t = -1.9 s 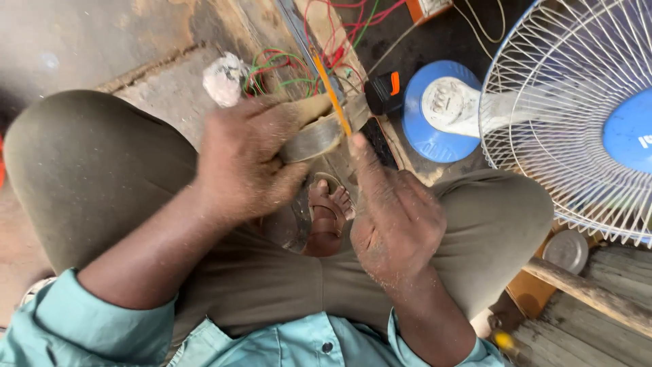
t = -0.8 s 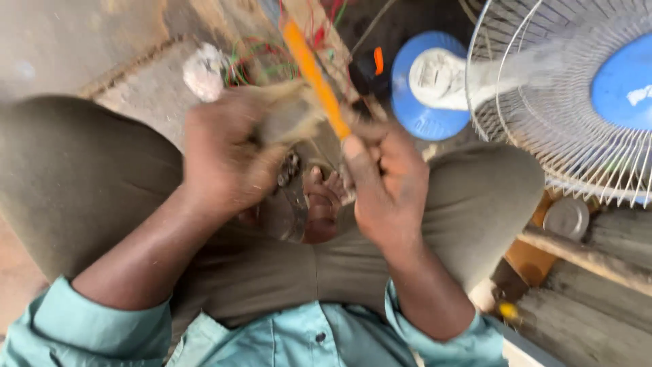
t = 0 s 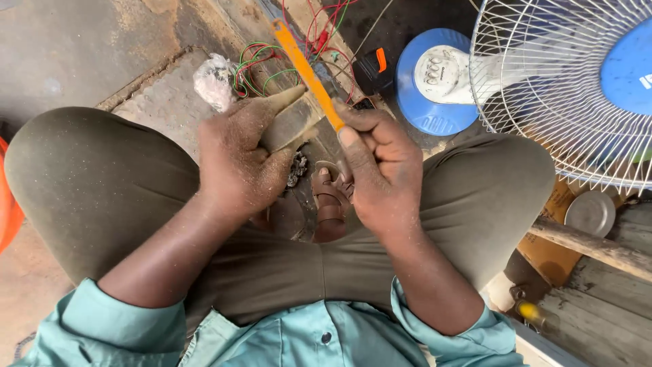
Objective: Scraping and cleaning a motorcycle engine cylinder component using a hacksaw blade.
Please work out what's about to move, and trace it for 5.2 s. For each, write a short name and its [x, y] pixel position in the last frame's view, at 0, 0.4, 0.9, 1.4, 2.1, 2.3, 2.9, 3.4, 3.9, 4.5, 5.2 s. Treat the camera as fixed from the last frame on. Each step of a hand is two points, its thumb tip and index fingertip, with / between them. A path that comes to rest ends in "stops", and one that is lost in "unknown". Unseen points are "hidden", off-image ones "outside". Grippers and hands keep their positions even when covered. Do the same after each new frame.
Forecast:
curved grey metal brake shoe: [290, 123] [267, 106] [282, 115] [274, 98] [290, 119] [282, 102] [286, 109] [270, 93] [279, 104] [273, 94] [263, 91]
orange hacksaw blade: [316, 87] [309, 99] [312, 88] [309, 121] [318, 101] [313, 117] [302, 89] [302, 95] [297, 89] [298, 94] [324, 97]
left hand: [290, 133]/[290, 86] [303, 122]/[284, 79] [303, 124]/[287, 84] [298, 109]/[281, 83] [307, 124]/[297, 97] [305, 109]/[288, 82] [303, 117]/[288, 91] [292, 100]/[276, 77] [301, 124]/[290, 84] [290, 116]/[282, 82] [292, 104]/[267, 65]
right hand: [345, 135]/[338, 114] [335, 148]/[330, 130] [334, 138]/[331, 119] [325, 145]/[328, 122] [330, 142]/[327, 118] [331, 144]/[333, 133] [337, 143]/[331, 117] [330, 140]/[330, 126] [330, 140]/[328, 120] [331, 142]/[327, 122] [350, 142]/[353, 135]

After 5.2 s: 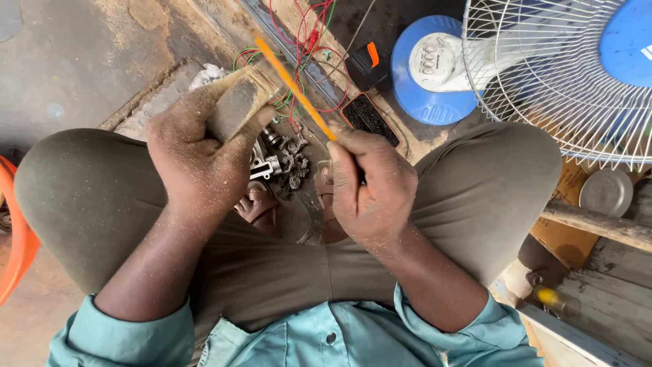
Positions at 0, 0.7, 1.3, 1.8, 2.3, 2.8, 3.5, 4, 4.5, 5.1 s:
curved grey metal brake shoe: [242, 101] [279, 129] [285, 133] [243, 99] [225, 92] [293, 139] [290, 141] [254, 109] [296, 143] [294, 151]
orange hacksaw blade: [305, 101] [289, 96] [289, 94] [285, 102] [313, 86] [302, 84] [304, 92] [300, 94] [308, 89] [305, 93]
left hand: [273, 111]/[244, 74] [282, 146]/[275, 94] [277, 142]/[270, 98] [268, 102]/[242, 70] [251, 98]/[222, 76] [298, 140]/[281, 108] [297, 149]/[290, 108] [274, 114]/[250, 73] [301, 170]/[300, 112] [306, 152]/[292, 114]
right hand: [336, 144]/[338, 137] [321, 139]/[327, 135] [323, 138]/[327, 135] [317, 144]/[322, 143] [335, 140]/[339, 100] [335, 139]/[330, 112] [333, 143]/[325, 116] [331, 145]/[325, 118] [338, 138]/[332, 114] [335, 137]/[329, 115]

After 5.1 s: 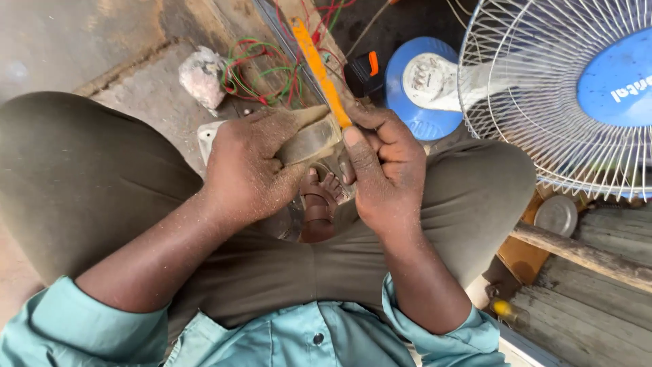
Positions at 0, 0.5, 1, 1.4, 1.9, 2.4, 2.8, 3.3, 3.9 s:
curved grey metal brake shoe: [309, 141] [274, 88] [312, 128] [295, 111] [296, 104] [304, 109] [313, 109] [306, 106] [293, 111]
orange hacksaw blade: [327, 86] [318, 87] [355, 76] [338, 88] [431, 144] [401, 217] [488, 109] [411, 87] [325, 85]
left hand: [321, 143]/[312, 104] [304, 105]/[287, 58] [325, 154]/[323, 116] [316, 141]/[310, 106] [315, 126]/[303, 93] [321, 130]/[312, 90] [327, 145]/[324, 122] [316, 134]/[316, 129] [322, 136]/[311, 110]
right hand: [349, 132]/[346, 111] [341, 144]/[337, 123] [387, 139]/[372, 113] [364, 151]/[369, 105] [399, 145]/[408, 133] [346, 164]/[362, 163] [430, 120]/[468, 95] [390, 137]/[414, 93] [328, 136]/[342, 85]

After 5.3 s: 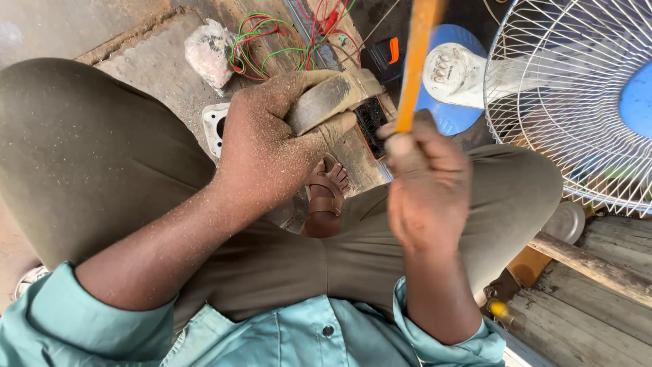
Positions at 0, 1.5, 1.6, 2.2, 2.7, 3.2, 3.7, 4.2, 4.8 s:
curved grey metal brake shoe: [332, 98] [341, 103] [344, 110] [355, 120] [364, 118] [360, 115] [356, 112] stops
orange hacksaw blade: [413, 76] [417, 136] [411, 147] [390, 155] [391, 177] [387, 177] [386, 175] [387, 177] [388, 165]
left hand: [349, 123]/[341, 81] [363, 127]/[352, 73] [359, 130]/[354, 73] [373, 148]/[362, 79] [353, 132]/[366, 91] [348, 122]/[356, 90] [344, 115]/[357, 86] [344, 114]/[356, 88] [347, 122]/[353, 95]
right hand: [399, 143]/[394, 136] [422, 120]/[436, 90] [408, 121]/[425, 74] [381, 133]/[398, 102] [385, 133]/[393, 98] [381, 129]/[385, 99] [377, 129]/[378, 100] [376, 138]/[374, 113] [378, 120]/[382, 90]

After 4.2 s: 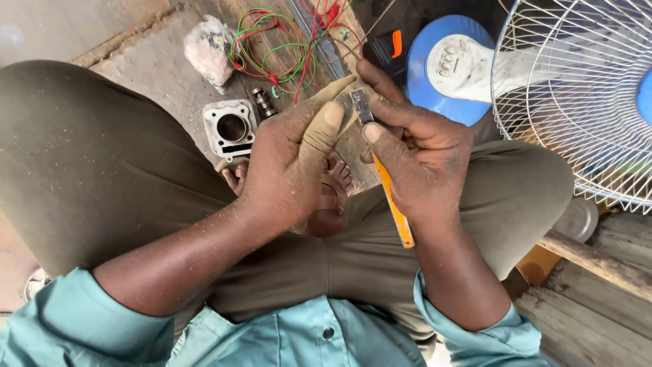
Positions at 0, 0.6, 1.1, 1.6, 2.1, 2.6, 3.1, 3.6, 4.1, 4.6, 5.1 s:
right hand: [371, 131]/[368, 105] [372, 113]/[376, 82] [372, 121]/[370, 98] [375, 127]/[374, 107] [370, 139]/[365, 116] [371, 139]/[367, 118] [370, 135]/[367, 114] [365, 126]/[365, 103] [365, 135]/[363, 115] [368, 132]/[364, 109] [368, 136]/[365, 116]

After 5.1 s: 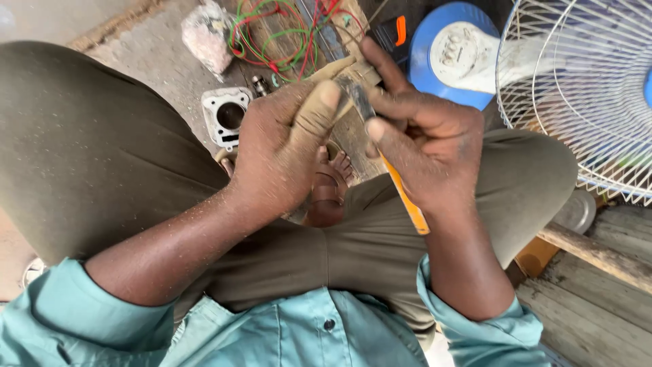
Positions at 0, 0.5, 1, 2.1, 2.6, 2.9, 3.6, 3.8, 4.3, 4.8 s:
curved grey metal brake shoe: [344, 86] [350, 87] [349, 83] [344, 78] [351, 81] [354, 80] [338, 71] [343, 76] [338, 77] [335, 74]
orange hacksaw blade: [388, 163] [389, 158] [389, 157] [380, 158] [387, 149] [387, 140] [387, 155] [388, 159] [385, 161] [379, 161]
left hand: [342, 95]/[351, 61] [350, 105]/[350, 63] [345, 96]/[350, 56] [330, 81]/[346, 51] [329, 88]/[351, 67] [347, 99]/[353, 56] [323, 77]/[349, 62] [328, 84]/[346, 65] [324, 80]/[344, 68] [320, 75]/[343, 62]
right hand: [371, 126]/[369, 105] [374, 112]/[371, 92] [372, 115]/[370, 95] [372, 115]/[369, 90] [373, 99]/[373, 72] [374, 121]/[373, 100] [370, 111]/[370, 92] [369, 122]/[367, 99] [368, 119]/[366, 98] [363, 114]/[360, 94]

